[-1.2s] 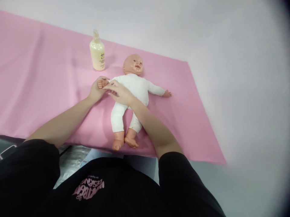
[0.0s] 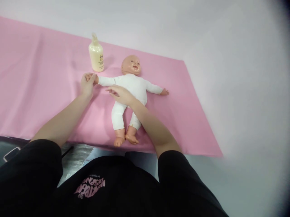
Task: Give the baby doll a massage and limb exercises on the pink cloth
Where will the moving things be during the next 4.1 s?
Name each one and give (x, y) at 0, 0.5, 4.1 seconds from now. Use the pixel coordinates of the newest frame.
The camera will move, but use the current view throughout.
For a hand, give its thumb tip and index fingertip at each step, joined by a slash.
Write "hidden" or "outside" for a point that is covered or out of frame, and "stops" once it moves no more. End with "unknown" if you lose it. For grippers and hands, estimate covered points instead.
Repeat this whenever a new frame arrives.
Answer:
left hand: (97, 72)/(94, 76) (92, 75)/(93, 77) (127, 129)/(129, 121)
right hand: (111, 93)/(104, 91) (128, 106)/(117, 105) (121, 138)/(117, 130)

